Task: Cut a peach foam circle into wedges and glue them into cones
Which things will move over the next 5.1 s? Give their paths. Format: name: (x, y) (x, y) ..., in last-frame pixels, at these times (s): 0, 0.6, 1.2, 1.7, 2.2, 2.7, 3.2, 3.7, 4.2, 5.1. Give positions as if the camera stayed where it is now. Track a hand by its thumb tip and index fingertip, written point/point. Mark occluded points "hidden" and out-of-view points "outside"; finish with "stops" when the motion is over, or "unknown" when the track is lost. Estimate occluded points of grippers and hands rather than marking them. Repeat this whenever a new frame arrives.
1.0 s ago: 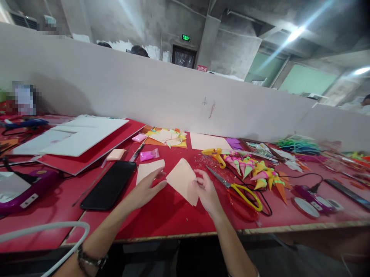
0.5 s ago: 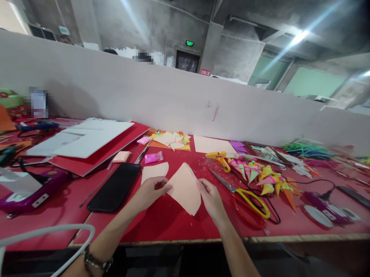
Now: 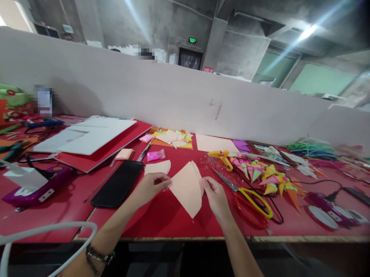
peach foam wedge: (189, 187) (192, 185) (186, 192) (188, 196) (179, 197) (182, 202) stops
peach foam wedge: (186, 189) (157, 172) stops
left hand: (172, 181)/(170, 187) (151, 172)/(151, 169) (166, 188)/(185, 175) (176, 193)/(182, 195) (173, 208)/(176, 209) (181, 220)/(190, 215) (182, 210)/(183, 211) (179, 210)/(180, 213) (181, 210)/(179, 213) (176, 208)/(168, 216)
right hand: (203, 180)/(200, 186) (205, 181)/(203, 181) (200, 184)/(196, 185) (196, 188)/(191, 182) (190, 227)/(182, 214) (203, 216)/(198, 214) (200, 210)/(198, 211) (199, 208)/(198, 210) (205, 208)/(202, 205) (196, 206)/(197, 209)

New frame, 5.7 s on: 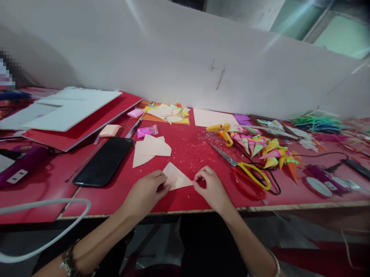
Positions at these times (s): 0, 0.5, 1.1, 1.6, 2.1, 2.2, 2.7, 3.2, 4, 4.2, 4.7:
peach foam wedge: (175, 177) (175, 177) (174, 178) (175, 179) (172, 181) (172, 180) (176, 181) (173, 181) (184, 189) (184, 193) (183, 194)
left hand: (168, 183)/(162, 191) (171, 186)/(165, 190) (166, 182)/(159, 189) (169, 192)/(170, 194) (166, 190)/(158, 197) (166, 190)/(159, 197) (159, 192)/(176, 182) (144, 208)/(165, 198) (176, 217)/(181, 198) (175, 212)/(175, 206) (174, 204)/(169, 207)
right hand: (196, 181)/(195, 182) (190, 184)/(189, 185) (189, 181)/(192, 185) (190, 186)/(189, 186) (190, 183)/(192, 187) (190, 183)/(192, 186) (190, 183)/(192, 186) (195, 183)/(193, 178) (185, 215)/(183, 200) (189, 213)/(184, 206) (187, 199)/(188, 201)

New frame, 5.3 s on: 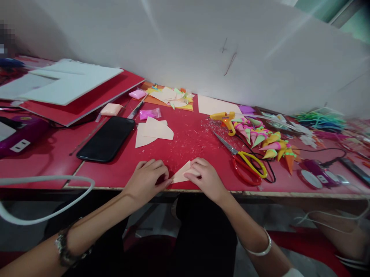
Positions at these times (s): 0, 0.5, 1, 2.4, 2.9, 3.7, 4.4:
peach foam wedge: (183, 173) (183, 170) (185, 164) (185, 164) (186, 164) (189, 162) (182, 144)
left hand: (174, 179)/(167, 180) (170, 179)/(182, 169) (172, 172)/(183, 160) (155, 180)/(172, 175) (158, 182)/(172, 175) (182, 193)/(192, 172) (177, 166)/(186, 152)
right hand: (185, 174)/(189, 175) (185, 167)/(191, 169) (185, 187)/(179, 174) (199, 184)/(195, 164) (201, 172)/(194, 156) (201, 168)/(195, 168) (225, 126)/(227, 122)

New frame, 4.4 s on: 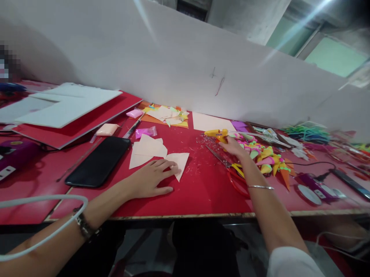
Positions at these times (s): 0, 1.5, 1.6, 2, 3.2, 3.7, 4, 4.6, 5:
yellow hot glue gun: (218, 135) (196, 157) (196, 157) (196, 157) (197, 156) (199, 152) (201, 150) (204, 145) (205, 145)
left hand: (173, 188)/(181, 171) (169, 176)/(178, 163) stops
right hand: (219, 143)/(221, 138) (203, 165)/(205, 161) (203, 165)/(205, 161) (204, 164)/(204, 160) (205, 162)/(207, 160) (208, 159)/(209, 156) (209, 157)/(210, 154) (211, 153)/(213, 151) (211, 153)/(212, 149)

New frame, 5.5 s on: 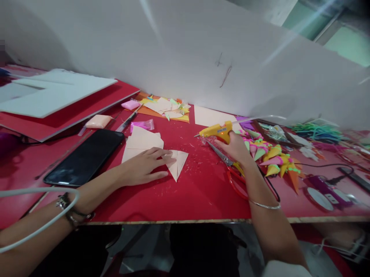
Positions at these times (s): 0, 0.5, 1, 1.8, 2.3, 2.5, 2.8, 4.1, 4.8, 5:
peach foam wedge: (176, 162) (176, 160) (178, 157) (190, 147) (191, 151) (191, 150) (193, 144) (195, 140) stops
yellow hot glue gun: (218, 131) (223, 132) (228, 133) stops
left hand: (167, 172)/(176, 159) (170, 161)/(168, 153) (173, 150)/(171, 148) (184, 139)/(177, 145) (188, 147)/(182, 150) (188, 143)/(184, 152) (186, 139)/(190, 145) (191, 141)/(186, 147) (184, 135)/(187, 145) (184, 134)/(185, 144)

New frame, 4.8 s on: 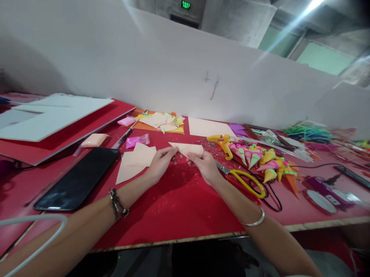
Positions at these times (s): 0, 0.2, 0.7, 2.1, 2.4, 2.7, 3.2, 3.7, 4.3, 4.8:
peach foam wedge: (189, 150) (189, 150) (190, 150) (187, 159) (188, 159) (187, 158) (189, 157) (184, 164) (183, 162) (177, 163)
left hand: (178, 147)/(181, 157) (177, 147)/(180, 156) (177, 146)/(175, 150) (188, 164)/(183, 174) (188, 165)/(184, 174) (182, 154)/(180, 176) (187, 164)/(186, 173) (189, 166)/(188, 174) (190, 171)/(180, 178) (183, 170)/(172, 179)
right hand: (188, 153)/(186, 156) (188, 154)/(187, 156) (189, 153)/(188, 156) (188, 156)/(193, 164) (197, 146)/(195, 163) (192, 152)/(194, 160) (195, 150)/(196, 163) (191, 154)/(197, 168) (191, 150)/(197, 163) (229, 171)/(226, 172)

